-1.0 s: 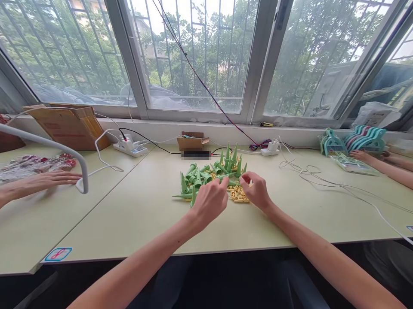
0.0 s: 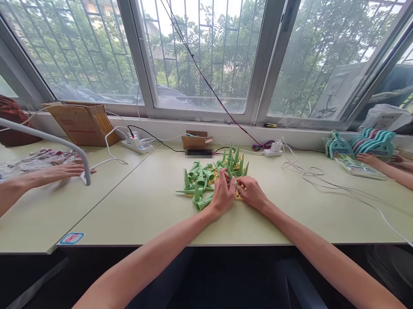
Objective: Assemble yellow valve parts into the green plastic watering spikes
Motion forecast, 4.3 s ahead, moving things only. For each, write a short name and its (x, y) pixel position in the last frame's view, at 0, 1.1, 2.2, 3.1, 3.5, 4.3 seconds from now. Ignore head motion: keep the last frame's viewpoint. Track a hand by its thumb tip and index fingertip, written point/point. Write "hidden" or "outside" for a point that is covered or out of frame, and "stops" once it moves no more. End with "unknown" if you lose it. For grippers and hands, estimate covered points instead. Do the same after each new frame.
right hand: (239, 185)/(236, 188) (242, 175)/(238, 179) (239, 177)/(235, 182) (239, 178)/(237, 183) (239, 177)/(237, 182) (236, 180)/(233, 180)

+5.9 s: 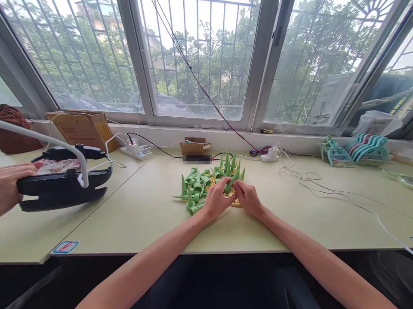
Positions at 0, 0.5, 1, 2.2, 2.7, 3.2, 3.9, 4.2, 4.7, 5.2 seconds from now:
green plastic watering spike: (231, 182) (230, 181) (231, 180) (231, 182) (231, 181) (234, 179) (234, 186) (236, 191) (235, 190) (233, 182)
left hand: (235, 193)/(233, 182) (236, 189)/(231, 180) (237, 190)/(233, 180) (235, 190)/(235, 182) (236, 190)/(235, 180) (229, 182)/(229, 177) (231, 181)/(230, 182) (233, 184)/(231, 181) (235, 187)/(233, 183) (236, 186)/(232, 179)
right hand: (235, 185)/(234, 192) (235, 184)/(234, 188) (235, 184)/(239, 193) (235, 184)/(238, 195) (236, 183)/(238, 194) (241, 179)/(240, 189) stops

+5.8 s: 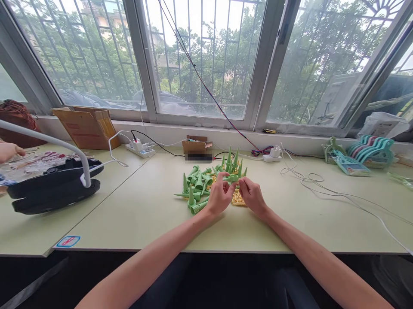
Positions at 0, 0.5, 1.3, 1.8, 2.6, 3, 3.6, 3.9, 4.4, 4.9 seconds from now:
left hand: (237, 184)/(231, 178) (229, 177)/(232, 182) (227, 175)/(226, 185) (226, 175)/(227, 185) (230, 180)/(230, 184) (236, 186)/(234, 184) (239, 192)/(235, 179) (238, 193)/(235, 178) (238, 192)/(234, 175) (237, 192)/(234, 174)

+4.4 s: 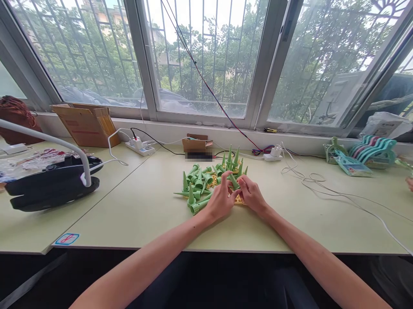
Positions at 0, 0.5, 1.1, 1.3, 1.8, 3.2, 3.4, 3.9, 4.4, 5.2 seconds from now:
left hand: (238, 191)/(234, 174) (237, 191)/(234, 173) (235, 190)/(233, 172) (235, 190)/(233, 172) (238, 190)/(237, 177) (240, 191)/(239, 181) (239, 193)/(239, 181) (238, 194)/(240, 182) (237, 195)/(241, 183) (234, 193)/(239, 179)
right hand: (239, 179)/(238, 186) (238, 181)/(238, 188) (239, 181)/(243, 192) (239, 180)/(246, 193) (239, 182)/(247, 194) (237, 182)/(244, 193) (236, 183)/(240, 191) (234, 185)/(238, 190) (234, 185)/(239, 192) (234, 185)/(243, 195)

